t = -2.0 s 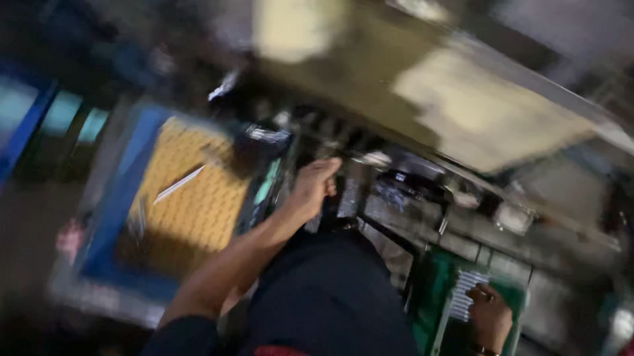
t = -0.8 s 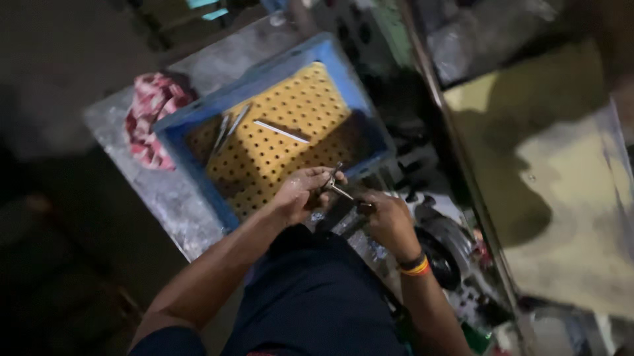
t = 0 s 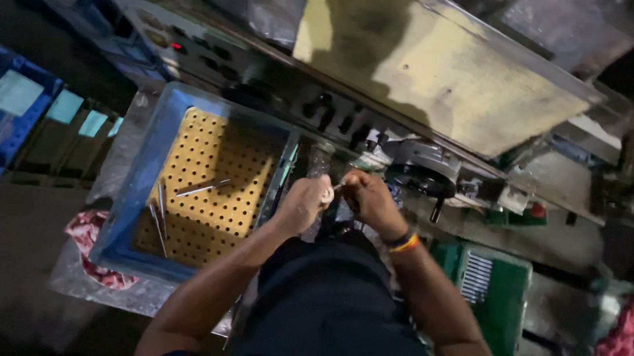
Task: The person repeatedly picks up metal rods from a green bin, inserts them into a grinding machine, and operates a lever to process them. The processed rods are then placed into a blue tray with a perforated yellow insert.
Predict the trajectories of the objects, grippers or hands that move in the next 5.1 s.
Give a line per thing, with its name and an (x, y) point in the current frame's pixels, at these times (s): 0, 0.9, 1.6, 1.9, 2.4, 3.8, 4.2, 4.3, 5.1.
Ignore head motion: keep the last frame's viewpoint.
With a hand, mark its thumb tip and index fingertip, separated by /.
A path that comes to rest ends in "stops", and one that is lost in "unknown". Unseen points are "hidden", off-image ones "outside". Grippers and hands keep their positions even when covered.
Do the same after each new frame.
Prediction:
black handwheel: hidden (265, 97) (271, 112) (269, 108) (271, 106) (263, 111) (261, 109) (266, 107) (264, 115)
thin hex key: (339, 186) hidden hidden hidden (492, 234) (490, 220) (488, 218) (487, 217) hidden
left hand: (323, 182)/(320, 203) (291, 116)/(282, 130) (311, 129)/(299, 144) (311, 125)/(300, 132) (312, 119)/(299, 136) (307, 121)/(298, 136) (307, 121)/(299, 135) (314, 115)/(306, 133) outside
right hand: (347, 178)/(343, 188) (505, 281)/(523, 277) (600, 260)/(593, 253) (574, 249)/(562, 242) (506, 225)/(509, 225) (503, 219)/(506, 220) (502, 220)/(505, 220) (502, 220)/(505, 221) outside

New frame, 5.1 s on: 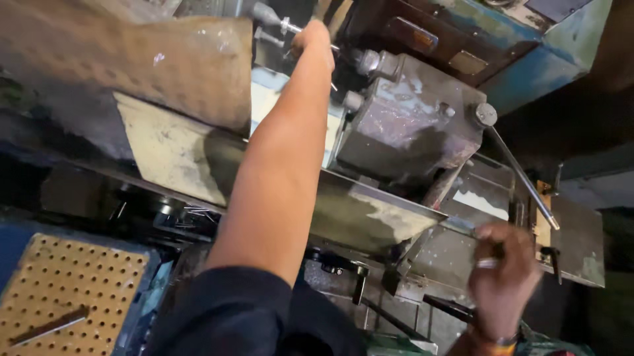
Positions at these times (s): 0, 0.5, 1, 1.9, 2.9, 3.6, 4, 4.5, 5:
steel rod: hidden (331, 67) (319, 42) (326, 45) hidden hidden hidden hidden hidden
steel rod: (309, 36) (311, 43) (313, 49) hidden hidden outside outside outside outside
metal clamp collar: (285, 26) (301, 31) (280, 41) (258, 12) (567, 279) hidden hidden hidden hidden
steel machine lever: (523, 176) (504, 155) (510, 162) (511, 172) hidden hidden hidden hidden hidden
left hand: (316, 23)/(323, 32) (301, 30)/(305, 32) (295, 26)/(298, 26) outside/(317, 1) (544, 284)/(535, 282) outside outside outside outside
right hand: (491, 244)/(486, 237) (512, 199)/(531, 197) (514, 204)/(533, 201) (398, 312)/(410, 302) outside outside outside outside outside

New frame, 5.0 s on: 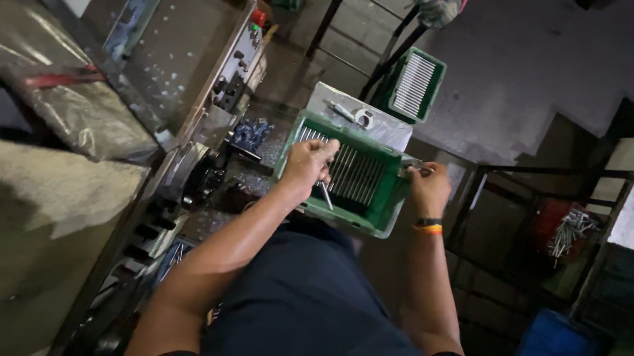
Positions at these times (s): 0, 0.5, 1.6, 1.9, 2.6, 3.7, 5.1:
steel rod: (326, 195) hidden (321, 155) (351, 166) hidden hidden hidden
steel rod: outside outside outside outside outside (191, 314) (172, 248)
metal clamp collar: hidden hidden (312, 142) (246, 141) (150, 279) outside outside
left hand: (338, 144)/(331, 159) (354, 160)/(334, 174) (306, 117)/(312, 136) (232, 120)/(245, 138) (128, 279)/(142, 281) outside outside
right hand: (412, 170)/(425, 167) (355, 161)/(346, 172) (324, 167)/(328, 163) (346, 177)/(347, 180) (359, 177)/(361, 173) outside outside

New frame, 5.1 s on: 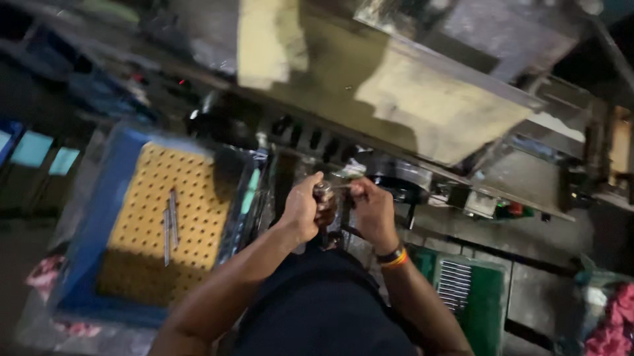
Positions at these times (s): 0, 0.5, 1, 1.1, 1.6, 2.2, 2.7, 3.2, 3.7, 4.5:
steel rod: hidden hidden hidden hidden outside (401, 7) outside outside hidden hidden
steel rod: (321, 191) (414, 183) (533, 174) (533, 103) (406, 0) outside outside outside outside hidden
metal clamp collar: hidden hidden hidden hidden outside outside outside outside outside (595, 224)
metal clamp collar: (321, 190) (415, 182) (531, 173) (533, 101) hidden hidden outside outside hidden hidden
steel machine lever: hidden outside outside outside outside (594, 66) (595, 70) (597, 80) (604, 95) (604, 95)
thin hex key: (340, 187) (436, 228) (509, 198) (504, 192) hidden hidden hidden hidden hidden hidden
left hand: (322, 174)/(320, 198) (446, 233)/(421, 235) (523, 183)/(524, 170) (523, 118)/(527, 111) outside outside outside outside outside (585, 247)/(582, 238)
right hand: (353, 185)/(347, 191) (445, 213)/(449, 229) (523, 200)/(521, 213) (518, 195)/(516, 209) (573, 150)/(565, 142) (608, 104)/(625, 100) (604, 108)/(624, 103) (594, 131)/outside (474, 237)/(476, 232) (519, 309)/(517, 298)

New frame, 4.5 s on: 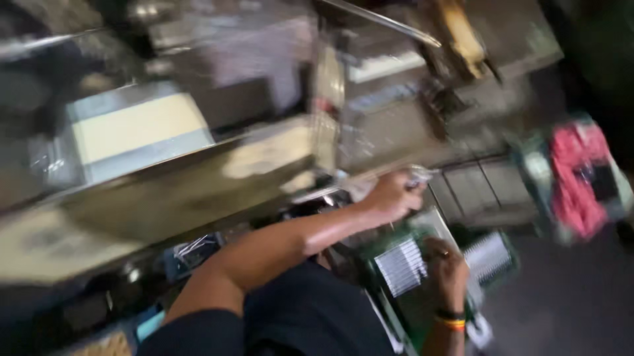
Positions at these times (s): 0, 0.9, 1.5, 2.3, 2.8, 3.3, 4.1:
steel rod: hidden (448, 291) (453, 289) (433, 278) (445, 266) (458, 253) hidden
metal clamp collar: (418, 176) hidden hidden hidden hidden hidden (281, 227)
flat metal snap gauge: (478, 331) (459, 281) (482, 283) (487, 303) (499, 301) stops
left hand: (426, 198)/(423, 187) (458, 240)/(440, 258) (467, 239)/(451, 258) (452, 237)/(441, 248) (490, 268)/(467, 268) (462, 219)/(450, 232) (276, 204)/(280, 221)
right hand: (435, 257)/(431, 245) (453, 285)/(460, 281) (473, 286)/(477, 281) (489, 306)/(499, 309) (472, 274)/(463, 274) (464, 251)/(463, 267) (433, 257)/(436, 256)

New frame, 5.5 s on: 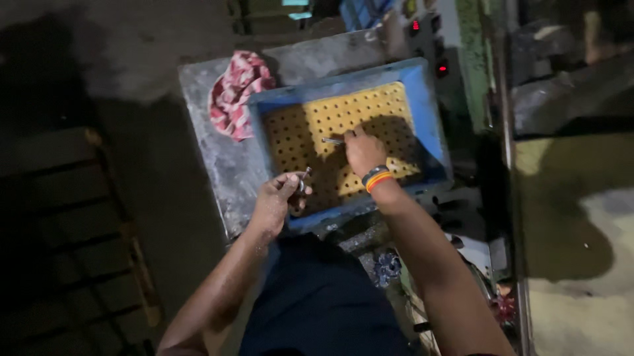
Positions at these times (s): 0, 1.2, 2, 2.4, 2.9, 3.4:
steel rod: (339, 139) (528, 351) outside outside outside outside
metal clamp collar: (301, 184) (532, 350) outside outside outside hidden
left hand: (297, 176)/(307, 176) (547, 346)/(531, 351) outside outside outside outside
right hand: (351, 144)/(350, 140) outside outside outside outside outside

